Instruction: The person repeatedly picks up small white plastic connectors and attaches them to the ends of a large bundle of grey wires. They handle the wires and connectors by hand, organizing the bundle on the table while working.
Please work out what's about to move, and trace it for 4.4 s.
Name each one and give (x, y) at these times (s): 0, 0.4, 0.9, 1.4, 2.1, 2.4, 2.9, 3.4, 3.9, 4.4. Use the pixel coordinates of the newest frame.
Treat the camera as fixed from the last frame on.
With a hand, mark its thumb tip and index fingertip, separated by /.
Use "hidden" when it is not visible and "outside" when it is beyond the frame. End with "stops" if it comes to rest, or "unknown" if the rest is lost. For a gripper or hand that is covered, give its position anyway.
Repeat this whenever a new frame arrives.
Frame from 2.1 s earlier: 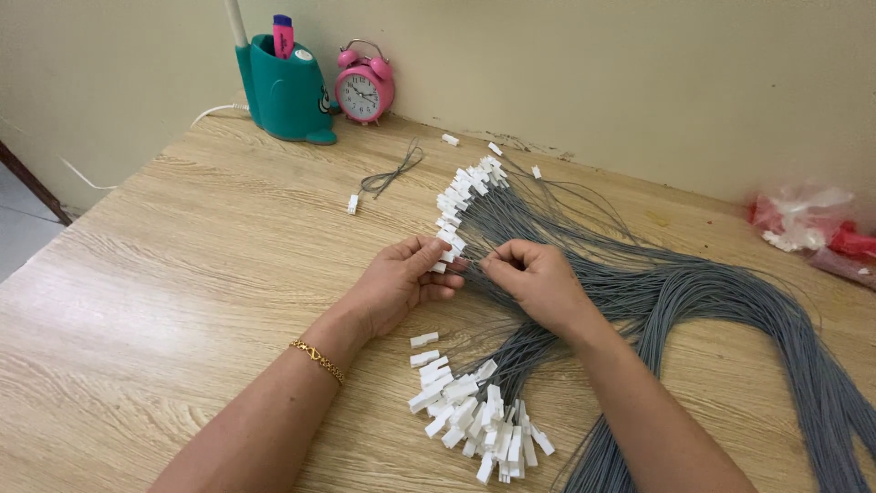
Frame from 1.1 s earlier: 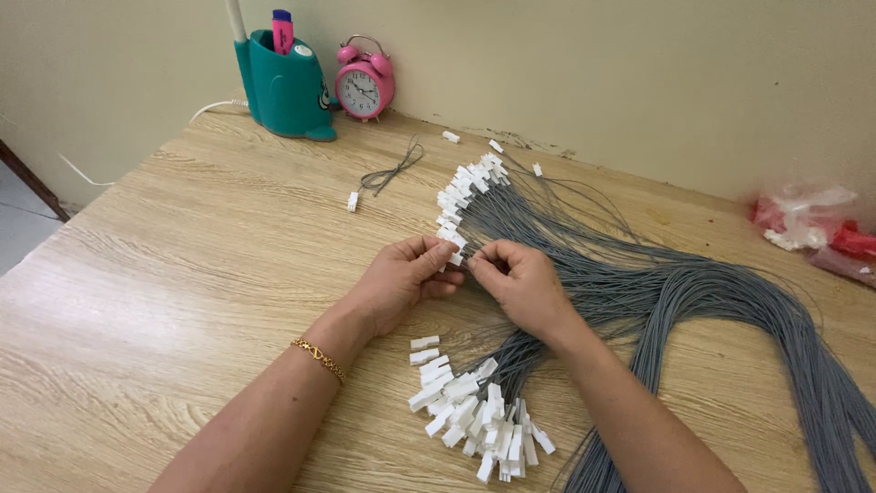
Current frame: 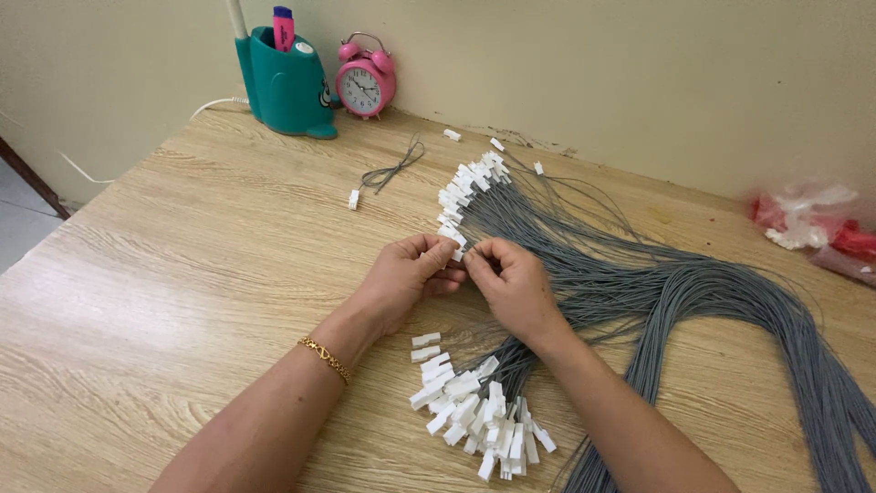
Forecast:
small white plastic connector: hidden (443, 250) (447, 252) (448, 253) (448, 252) (449, 253) (454, 256) (457, 261) (460, 263) (460, 240)
thin grey wire: (468, 255) (487, 236) hidden hidden hidden hidden hidden hidden hidden hidden
thin grey wire: hidden hidden (473, 243) (474, 261) (476, 266) (477, 265) (471, 266) (469, 268) (471, 268) (476, 257)
left hand: (452, 242)/(456, 248) (443, 245)/(444, 233) (439, 238)/(448, 236) (440, 232)/(443, 239) (442, 231)/(442, 243) (443, 232)/(443, 244) (448, 236)/(447, 246) (452, 242)/(452, 248) (458, 245)/(455, 249) (456, 237)/(454, 235)
right hand: (469, 258)/(467, 262) (496, 233)/(490, 229) (480, 243)/(469, 247) (482, 262)/(476, 260) (482, 272)/(482, 268) (482, 266)/(478, 269) (476, 270)/(475, 271) (470, 271)/(469, 274) (476, 269)/(470, 269) (481, 266)/(476, 260)

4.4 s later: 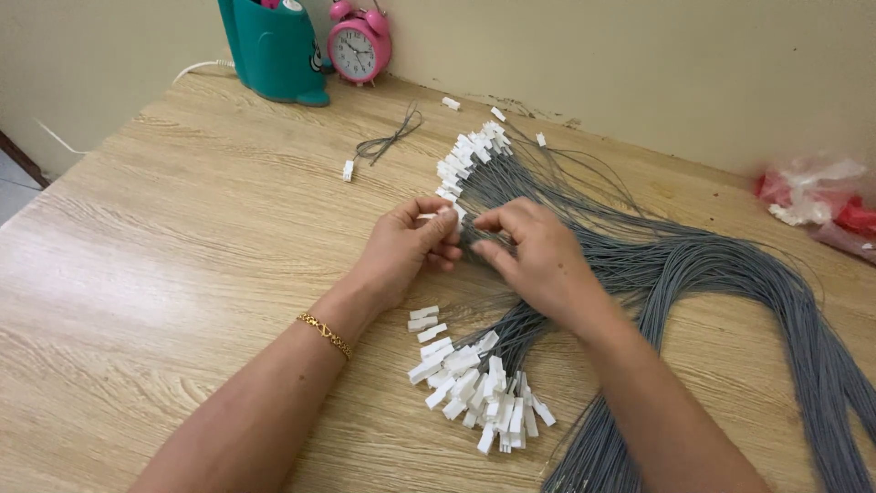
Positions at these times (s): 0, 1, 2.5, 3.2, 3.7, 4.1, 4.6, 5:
small white plastic connector: (443, 212) (430, 222) (434, 231) stops
small bunch of grey wires: hidden hidden (645, 381) (646, 381) (645, 403) (651, 425) (708, 425) (681, 356)
right hand: (481, 240)/(476, 233) (503, 258)/(515, 250) (669, 309)/(676, 311) (677, 321)/(674, 318) (653, 352)/(637, 343) (681, 405)/(665, 395) (716, 405)/(714, 397) (693, 339)/(676, 335)

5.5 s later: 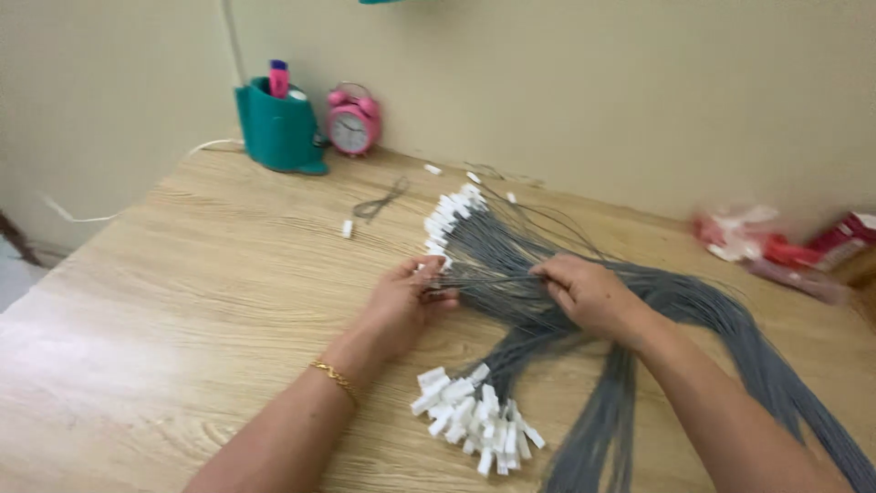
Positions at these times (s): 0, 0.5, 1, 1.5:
small bunch of grey wires: (527, 278) (485, 282) (507, 313) (475, 310)
right hand: (543, 284)/(534, 279) (478, 285)/(470, 287) (512, 314)/(502, 312) (461, 314)/(459, 317)

